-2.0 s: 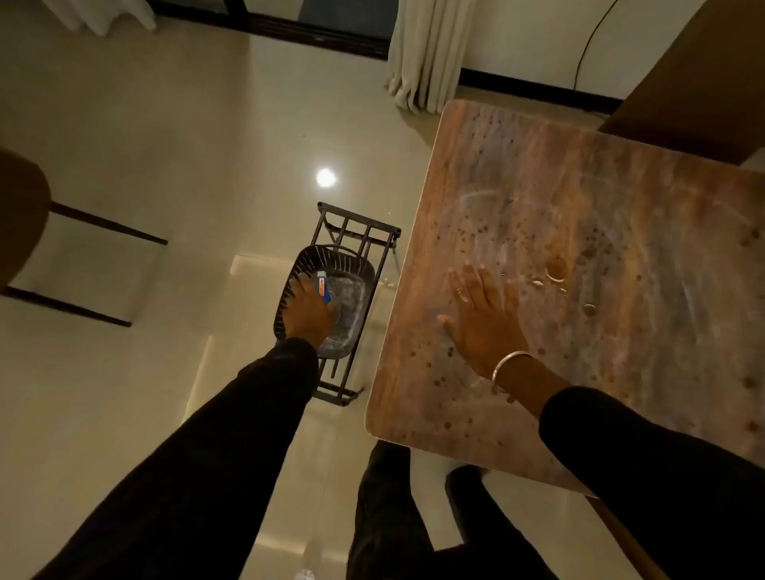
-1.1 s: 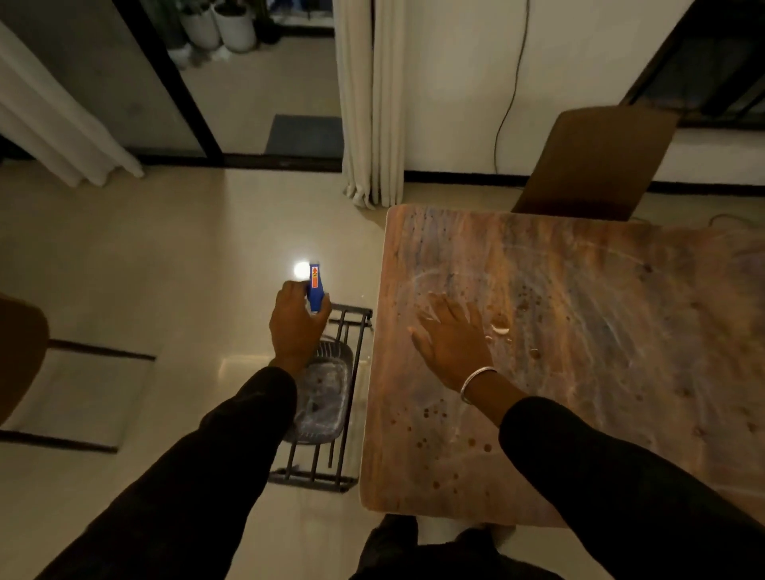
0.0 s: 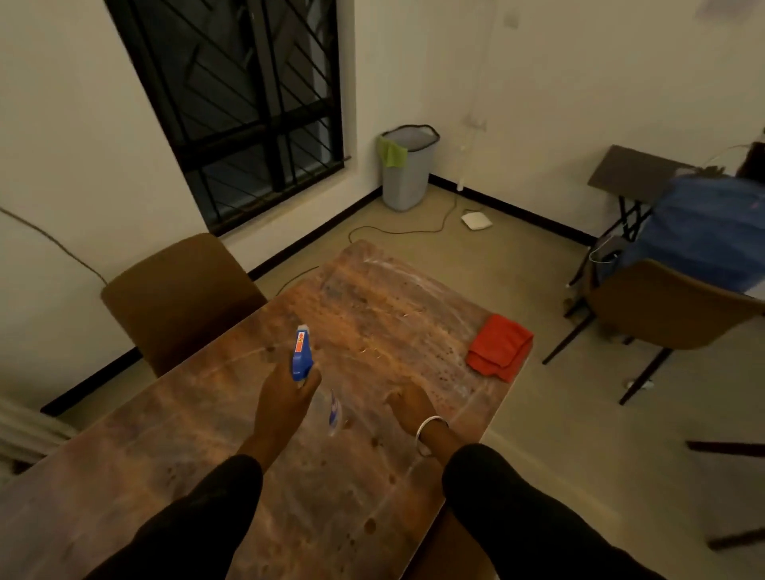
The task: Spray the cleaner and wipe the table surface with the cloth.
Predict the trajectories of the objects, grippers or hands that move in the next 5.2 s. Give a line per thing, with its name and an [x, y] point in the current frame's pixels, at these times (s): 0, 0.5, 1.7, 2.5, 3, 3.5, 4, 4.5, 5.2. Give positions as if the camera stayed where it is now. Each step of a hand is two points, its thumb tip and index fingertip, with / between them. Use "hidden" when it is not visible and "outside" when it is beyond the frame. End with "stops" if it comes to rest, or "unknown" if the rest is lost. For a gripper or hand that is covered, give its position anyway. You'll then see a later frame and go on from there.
clear spray bottle with blue trigger head: [310, 377] [415, 334] [413, 327] outside outside outside outside outside outside
red cloth: [500, 347] [507, 339] [471, 360] [217, 442] [117, 515] [110, 524] [84, 562] outside outside
left hand: [318, 370]/[313, 368] [421, 327]/[417, 326] [425, 324]/[422, 325] [43, 566]/[37, 550] outside outside outside outside outside
right hand: [395, 397]/[392, 406] [488, 339]/[485, 345] [470, 331]/[474, 338] [203, 440]/[202, 415] [76, 526]/[78, 492] [28, 563]/[42, 515] outside outside outside

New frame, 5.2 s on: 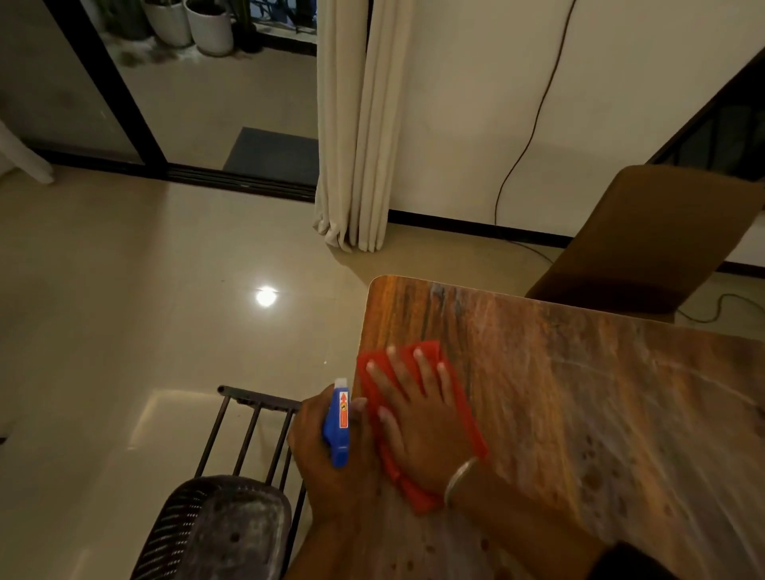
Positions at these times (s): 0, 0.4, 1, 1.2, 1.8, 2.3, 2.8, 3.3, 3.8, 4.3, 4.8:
clear spray bottle with blue trigger head: [338, 438] [352, 418] [398, 347] [420, 306] [488, 311] [501, 323] [517, 342] [580, 354] [658, 385] [658, 396] [681, 390]
red cloth: [420, 422] [452, 378] [489, 368] [511, 493] [551, 480] [573, 375] [602, 351] [640, 470] [684, 493] [664, 362] [716, 475]
left hand: [355, 413]/[336, 408] [383, 403]/[351, 376] [433, 335]/[412, 313] [457, 296]/[438, 285] [529, 291]/[510, 283] [547, 303]/[541, 282] [555, 318]/[547, 315] [606, 332]/[617, 344] [687, 354]/[710, 364] [703, 391]/[705, 382] [763, 396]/[723, 380]
right hand: [381, 411]/[378, 362] [415, 362]/[422, 316] [457, 351]/[465, 308] [472, 487]/[466, 422] [504, 477]/[507, 408] [534, 361]/[546, 315] [570, 329]/[585, 298] [597, 442]/[606, 393] [644, 463]/[654, 415] [632, 343]/[646, 312] [672, 442]/[686, 398]

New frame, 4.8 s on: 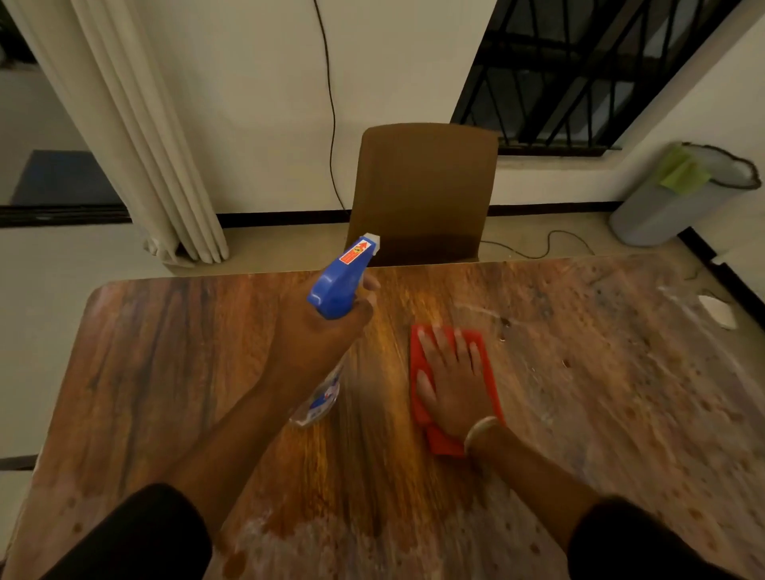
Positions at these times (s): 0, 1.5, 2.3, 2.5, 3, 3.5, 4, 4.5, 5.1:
clear spray bottle with blue trigger head: [330, 323] [468, 311] [605, 338] [603, 337] [600, 299] [540, 295] [556, 279] [540, 270] [560, 271]
red cloth: [453, 387] [509, 381] [623, 422] [635, 410] [633, 404] [596, 355] [551, 309] [519, 301] [575, 290]
left hand: [387, 308]/[373, 303] [489, 294]/[492, 289] [641, 337]/[631, 330] [634, 334]/[626, 332] [637, 285]/[607, 285] [569, 276]/[545, 280] [577, 263]/[571, 257] [563, 254]/[545, 246] [584, 256]/[582, 243]
right hand: [419, 371]/[426, 327] [475, 367]/[477, 326] [600, 399]/[595, 363] [610, 386]/[609, 353] [600, 385]/[603, 349] [568, 333]/[575, 306] [523, 295]/[529, 266] [493, 294]/[487, 264] [554, 277]/[556, 251]

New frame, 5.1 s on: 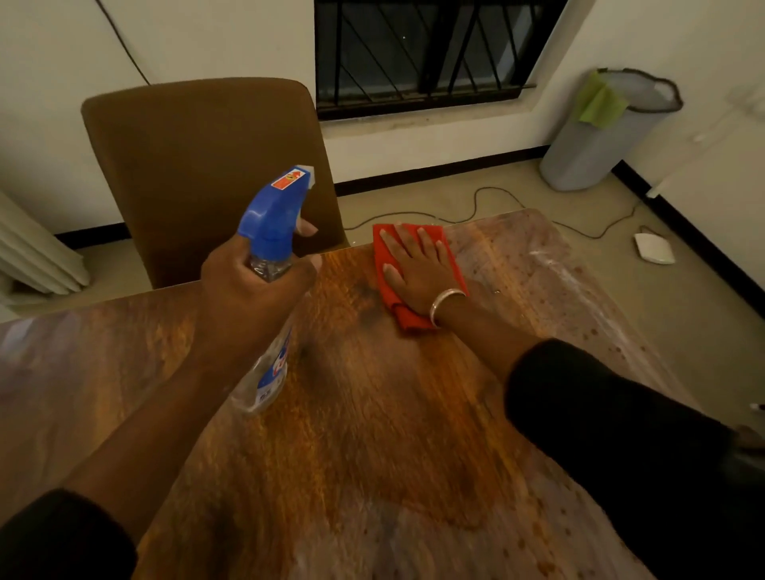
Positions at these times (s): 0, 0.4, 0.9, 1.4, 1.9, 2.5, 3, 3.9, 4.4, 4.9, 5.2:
clear spray bottle with blue trigger head: [268, 285] [321, 301] [398, 296] [449, 257] [447, 256] [477, 231] [478, 239] [496, 237] [504, 248] [510, 252] [510, 256]
red cloth: [417, 275] [456, 371] [455, 268] [498, 289] [489, 308] [544, 352] [545, 263] [607, 340] [550, 248] [611, 338] [575, 379]
left hand: [310, 253]/[297, 234] [366, 276]/[361, 261] [437, 269]/[429, 264] [481, 233]/[473, 228] [478, 236]/[467, 239] [504, 206]/[502, 197] [505, 218]/[495, 219] [520, 221]/[522, 217] [527, 240]/[520, 238] [550, 238]/[521, 241] [537, 233]/[530, 230]
right hand: [386, 265]/[390, 229] [422, 360]/[421, 317] [427, 253]/[430, 221] [472, 272]/[468, 239] [456, 305]/[441, 267] [508, 336]/[512, 296] [522, 242]/[530, 219] [578, 319]/[585, 288] [526, 232]/[535, 208] [586, 312]/[600, 283] [545, 357]/[557, 322]

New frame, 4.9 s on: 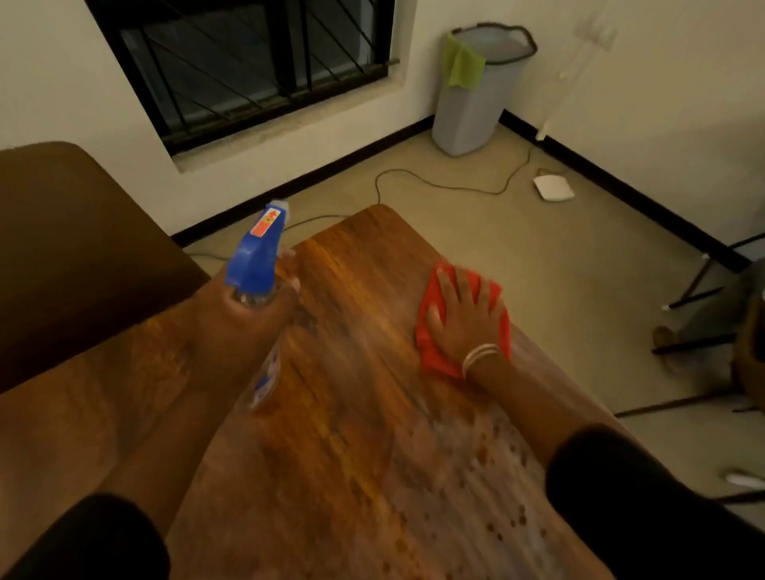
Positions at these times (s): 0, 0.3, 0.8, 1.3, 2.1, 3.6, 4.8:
clear spray bottle with blue trigger head: [257, 303] [244, 313] [225, 458] [311, 525] [289, 462] outside [404, 522]
red cloth: [463, 322] [428, 378] [452, 384] [498, 352] [392, 466] [590, 570] [570, 463]
left hand: [293, 276]/[277, 283] [272, 278]/[254, 280] [294, 429]/[261, 434] [364, 522]/[359, 474] [340, 437]/[317, 449] outside [447, 484]/[452, 489]
right hand: [431, 304]/[443, 269] [391, 367]/[403, 324] [423, 370]/[442, 330] [483, 333]/[502, 304] [348, 449]/[373, 397] [575, 539]/[565, 488] [532, 441]/[551, 397]

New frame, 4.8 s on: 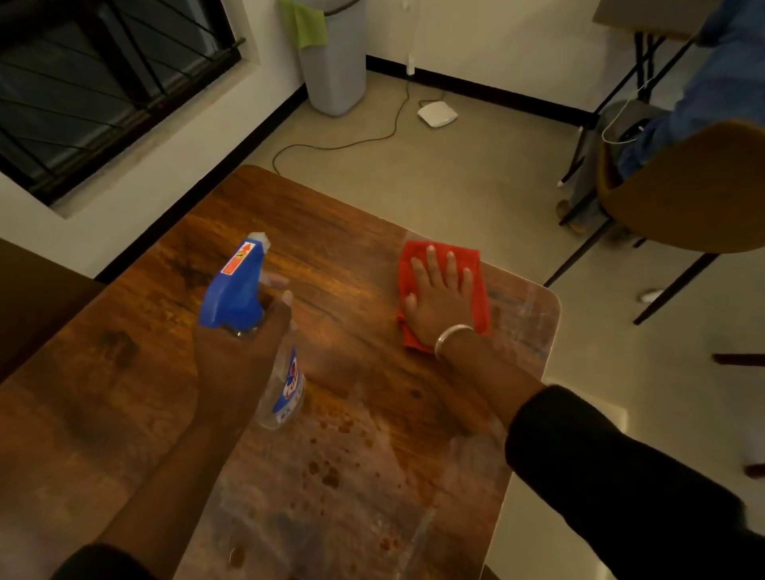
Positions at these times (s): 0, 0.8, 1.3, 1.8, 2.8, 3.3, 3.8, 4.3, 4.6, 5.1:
clear spray bottle with blue trigger head: [253, 331] [309, 247] [325, 249] [392, 271] [355, 302] [245, 334] [133, 416] [111, 451] [166, 447] outside
red cloth: [442, 297] [419, 276] [432, 265] [520, 319] [510, 353] [400, 357] [416, 444] [416, 495] [379, 456] [445, 518]
left hand: [285, 303]/[276, 296] [341, 219]/[330, 223] [364, 227]/[343, 236] [431, 268]/[432, 254] [386, 276]/[378, 270] [274, 296]/[264, 298] [164, 370]/[160, 376] [158, 389]/[143, 400] [218, 393]/[202, 415] [153, 529]/[137, 531]
right hand: [409, 292]/[415, 256] [392, 284]/[388, 246] [368, 252]/[381, 219] [486, 292]/[489, 261] [464, 340]/[471, 299] [350, 368]/[343, 327] [382, 468]/[352, 428] [400, 533]/[360, 503] [347, 487]/[312, 452] outside/[394, 523]

